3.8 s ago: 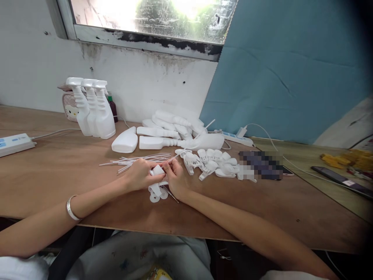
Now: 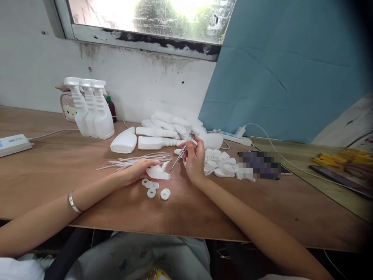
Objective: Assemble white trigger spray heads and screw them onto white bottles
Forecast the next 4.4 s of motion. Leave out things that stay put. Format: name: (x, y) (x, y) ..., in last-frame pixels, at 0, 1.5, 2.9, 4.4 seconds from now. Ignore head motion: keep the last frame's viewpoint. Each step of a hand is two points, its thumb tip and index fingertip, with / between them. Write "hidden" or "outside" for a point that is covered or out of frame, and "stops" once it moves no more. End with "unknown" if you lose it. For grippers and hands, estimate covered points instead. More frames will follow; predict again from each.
small clear-handled screwdriver: (181, 153) (167, 195) (176, 167) (173, 170)
left hand: (161, 162)/(161, 168) (158, 175)/(162, 170) (163, 172)/(160, 171) (162, 173)/(160, 170)
right hand: (189, 140)/(189, 136) (161, 190)/(157, 193) (168, 165)/(163, 166) (165, 170)/(161, 168)

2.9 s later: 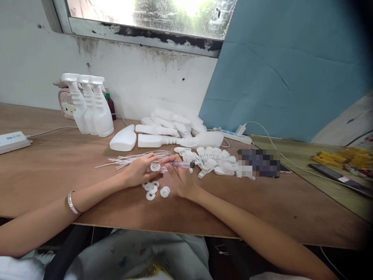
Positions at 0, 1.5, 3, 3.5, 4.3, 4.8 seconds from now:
small clear-handled screwdriver: (176, 165) (173, 168) (171, 172) (177, 159) (175, 158) (170, 172)
right hand: (168, 163)/(163, 164) (165, 168)/(161, 166) (161, 171)/(159, 170) (167, 159)/(162, 162) (170, 158)/(166, 161) (162, 172)/(160, 170)

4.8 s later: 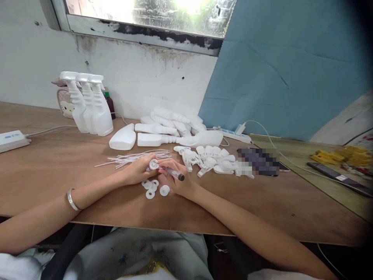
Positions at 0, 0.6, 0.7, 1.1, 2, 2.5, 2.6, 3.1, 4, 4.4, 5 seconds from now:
small clear-handled screwdriver: (170, 171) (175, 162) (176, 160) (175, 159) (173, 160) (174, 157) (174, 157) (177, 158) (169, 173) stops
right hand: (162, 171)/(159, 169) (166, 163)/(162, 164) (168, 160)/(163, 163) (167, 160)/(162, 163) (165, 161)/(162, 164) (167, 158)/(163, 161) (167, 157)/(164, 160) (168, 160)/(164, 163) (160, 169)/(164, 175) (159, 167)/(163, 172) (158, 168)/(161, 171)

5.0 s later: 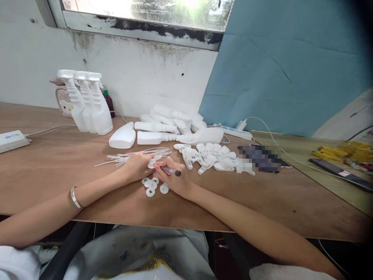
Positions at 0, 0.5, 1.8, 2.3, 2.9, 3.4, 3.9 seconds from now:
small clear-handled screwdriver: (167, 169) (166, 174) (172, 169) (174, 166) (167, 179) (169, 176) (175, 165)
right hand: (158, 166)/(161, 169) (157, 169)/(157, 171) (160, 164)/(165, 169) (160, 162)/(165, 166) (160, 171)/(164, 178) (159, 170)/(164, 175) (161, 162)/(166, 165)

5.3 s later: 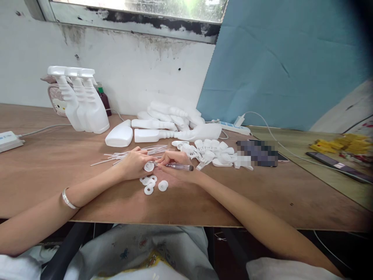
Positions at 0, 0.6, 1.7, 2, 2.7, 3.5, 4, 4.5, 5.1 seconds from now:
right hand: (159, 165)/(165, 169) (160, 163)/(167, 166) (159, 161)/(166, 165) (159, 159)/(167, 161) unknown

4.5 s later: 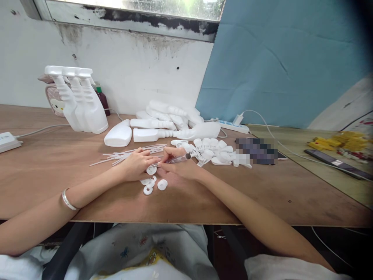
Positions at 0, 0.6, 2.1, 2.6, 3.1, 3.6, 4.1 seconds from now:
white trigger spray head: (152, 169) (151, 167) (150, 161) (148, 159) (147, 156) (144, 153) (148, 162)
small clear-handled screwdriver: (173, 160) (172, 158) (162, 155) (158, 163) (159, 164) (154, 166) (161, 161)
white ring gasket: hidden hidden (148, 163) (147, 160) (148, 171) (150, 183) (150, 183)
left hand: (153, 173)/(158, 164) (152, 171)/(158, 166) (150, 163)/(157, 155) (148, 159)/(156, 150) (149, 159)/(161, 152) (148, 154)/(154, 143) (155, 167)/(158, 147)
right hand: (162, 164)/(168, 165) (158, 163)/(168, 162) (164, 158)/(165, 153) (157, 163)/(153, 164) (157, 168)/(151, 165) (155, 165)/(148, 166) (155, 166)/(157, 151)

